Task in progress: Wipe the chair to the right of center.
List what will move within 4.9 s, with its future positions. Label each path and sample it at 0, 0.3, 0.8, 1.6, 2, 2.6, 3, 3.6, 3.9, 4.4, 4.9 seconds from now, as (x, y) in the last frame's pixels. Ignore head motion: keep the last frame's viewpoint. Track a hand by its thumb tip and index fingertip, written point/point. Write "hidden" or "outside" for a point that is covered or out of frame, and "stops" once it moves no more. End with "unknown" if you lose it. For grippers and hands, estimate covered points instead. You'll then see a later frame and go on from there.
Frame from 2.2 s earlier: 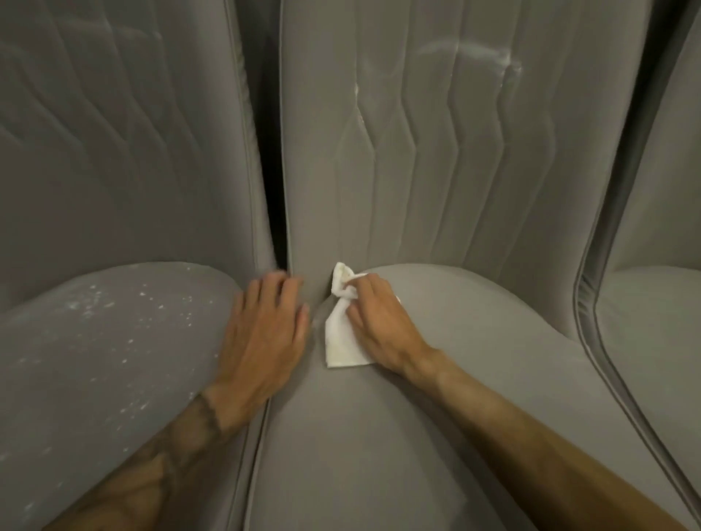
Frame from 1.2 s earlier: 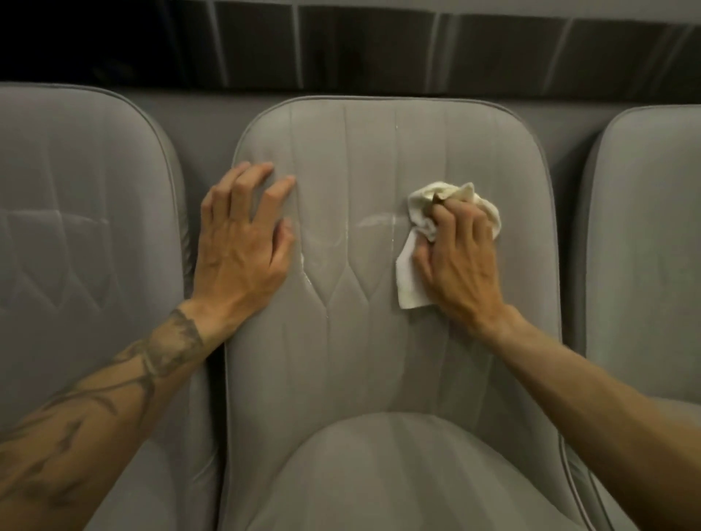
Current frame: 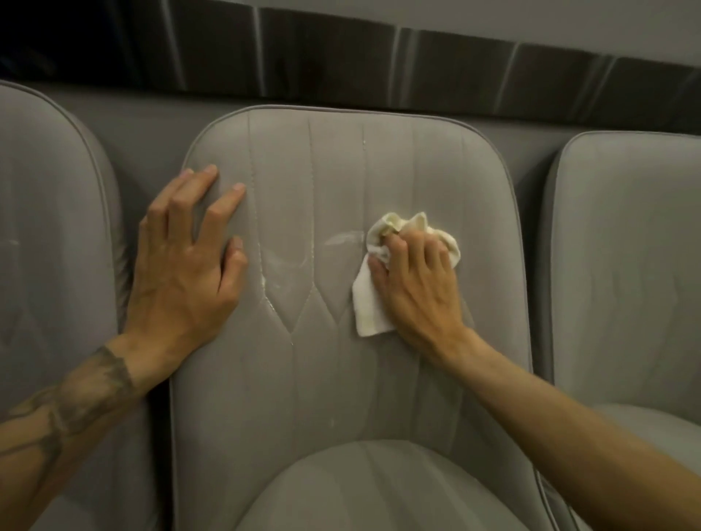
white cleaning cloth: (386, 263) (384, 246) (376, 252) (364, 241) (390, 163) (377, 208) (377, 216) (374, 214) (371, 216) (363, 197) (349, 211)
right hand: (383, 251)/(396, 239) (386, 229)/(400, 215) (368, 239)/(387, 232) (363, 220)/(384, 214) (398, 119)/(422, 120) (380, 165)/(398, 162) (380, 179)/(402, 172) (378, 179)/(403, 172) (366, 192)/(393, 176) (368, 177)/(396, 164) (356, 195)/(375, 186)

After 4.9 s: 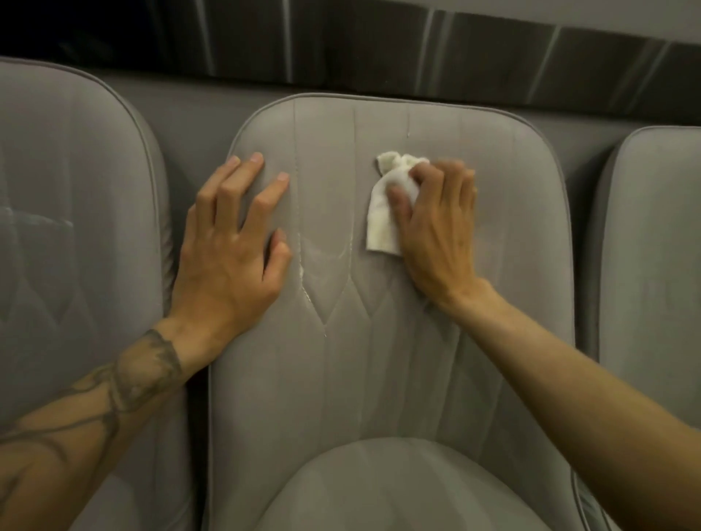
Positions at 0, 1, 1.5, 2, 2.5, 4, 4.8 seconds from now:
white cleaning cloth: (389, 201) (358, 240) (385, 196) (378, 185) (330, 273) (315, 248) (307, 280)
left hand: (274, 230)/(269, 170) (273, 232)/(270, 173) (272, 232)/(270, 173) (271, 232)/(269, 172) (270, 231)/(270, 171) (248, 297)/(248, 231) (253, 296)/(251, 230)
right hand: (398, 185)/(417, 176) (360, 254)/(358, 235) (389, 189)/(404, 174) (382, 188)/(386, 174) (334, 275)/(334, 266) (312, 237)/(339, 221) (306, 286)/(323, 265)

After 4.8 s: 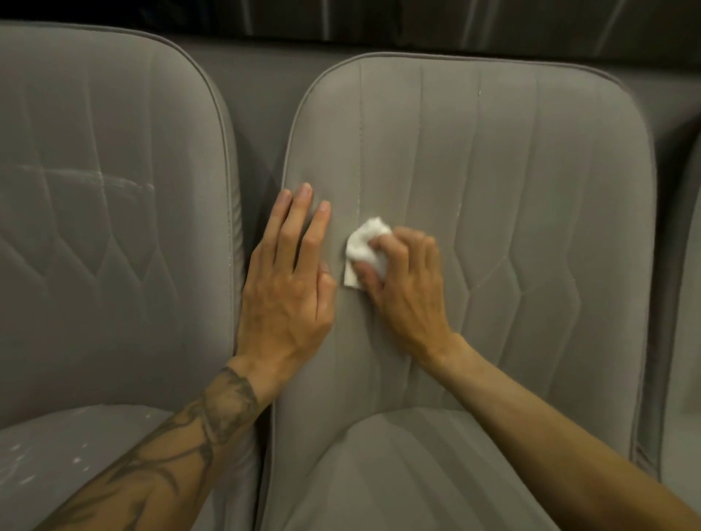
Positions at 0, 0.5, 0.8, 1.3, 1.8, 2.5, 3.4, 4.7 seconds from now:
white cleaning cloth: (365, 250) (361, 252) (358, 220) (352, 279) (362, 227) (351, 288) (373, 275) (349, 368)
right hand: (363, 256)/(380, 235) (357, 254)/(374, 236) (360, 223)/(377, 209) (349, 284)/(363, 267) (362, 226)/(378, 208) (350, 293)/(365, 278) (376, 274)/(387, 256) (350, 371)/(359, 361)

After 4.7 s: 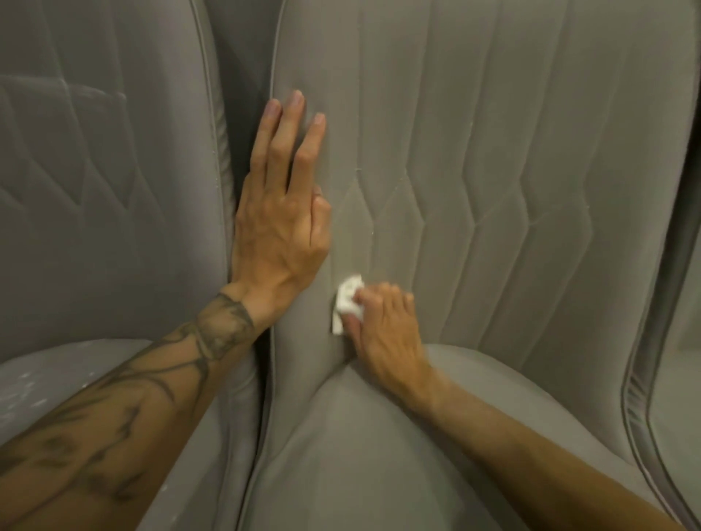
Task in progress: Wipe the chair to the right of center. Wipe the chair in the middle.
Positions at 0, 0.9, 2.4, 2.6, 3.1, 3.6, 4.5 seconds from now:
white cleaning cloth: (347, 302) (306, 418) (93, 521) (108, 500) (128, 476) (109, 465) (146, 401)
left hand: (303, 189)/(310, 111) (286, 284)/(292, 206) outside outside outside outside outside
right hand: (348, 305)/(357, 295) (310, 401)/(321, 399) (81, 517)/(135, 483) (112, 504)/(152, 478) (112, 492)/(154, 476) (99, 476)/(133, 480) (144, 404)/(167, 413)

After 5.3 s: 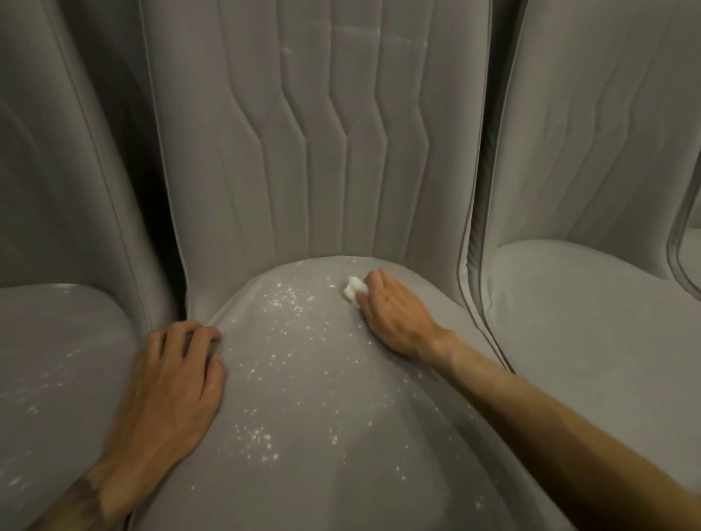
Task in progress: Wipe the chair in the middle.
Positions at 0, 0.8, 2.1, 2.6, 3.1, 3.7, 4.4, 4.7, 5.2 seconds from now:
white cleaning cloth: (355, 290) (344, 299) (350, 313) (348, 321) (356, 306) (326, 288) (274, 294) (266, 287) (228, 323)
left hand: (214, 359)/(212, 348) (204, 362)/(200, 365) (206, 361)/(209, 356) (204, 358)/(212, 350) (207, 360)/(211, 345) (207, 360)/(211, 346) (207, 360)/(216, 348) (205, 362)/(213, 348) (192, 364)/(199, 356)
right hand: (363, 291)/(371, 295) (350, 294)/(362, 299) (351, 297)/(357, 303) (347, 317)/(355, 305) (357, 298)/(367, 297) (331, 285)/(340, 279) (285, 292)/(293, 287) (274, 277)/(283, 272) (235, 310)/(244, 303)

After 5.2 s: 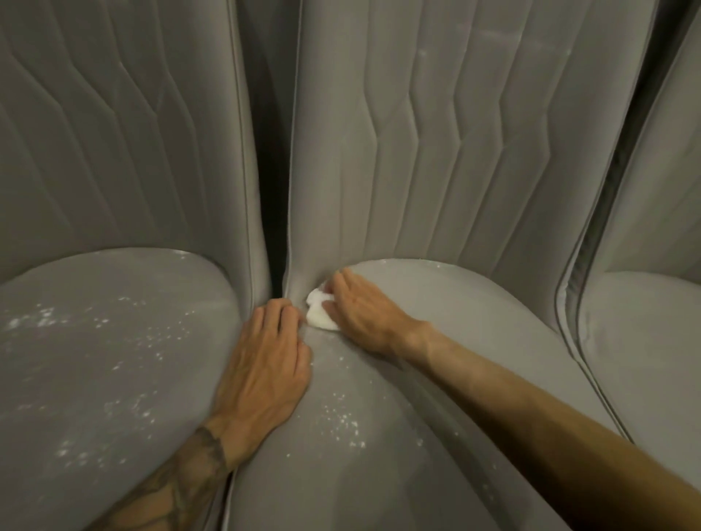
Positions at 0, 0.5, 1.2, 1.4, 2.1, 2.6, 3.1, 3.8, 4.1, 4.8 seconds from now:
white cleaning cloth: (320, 309) (388, 290) (407, 321) (416, 321) (480, 342) (473, 393) (535, 385) (553, 420) (516, 443) (479, 466)
left hand: (293, 341)/(297, 335) (288, 342)/(292, 342) (282, 357)/(291, 336) (283, 357)/(292, 337) (285, 357)/(292, 336) (284, 360)/(291, 338) (286, 360)/(291, 339) (280, 358)/(284, 335) (279, 357)/(284, 332) (287, 355)/(290, 334)
right hand: (328, 297)/(335, 291) (397, 279)/(404, 273) (417, 311)/(423, 306) (428, 318)/(433, 312) (496, 335)/(500, 331) (483, 387)/(488, 383) (552, 377)/(558, 374) (572, 416)/(581, 411) (533, 437)/(542, 431) (511, 467)/(505, 459)

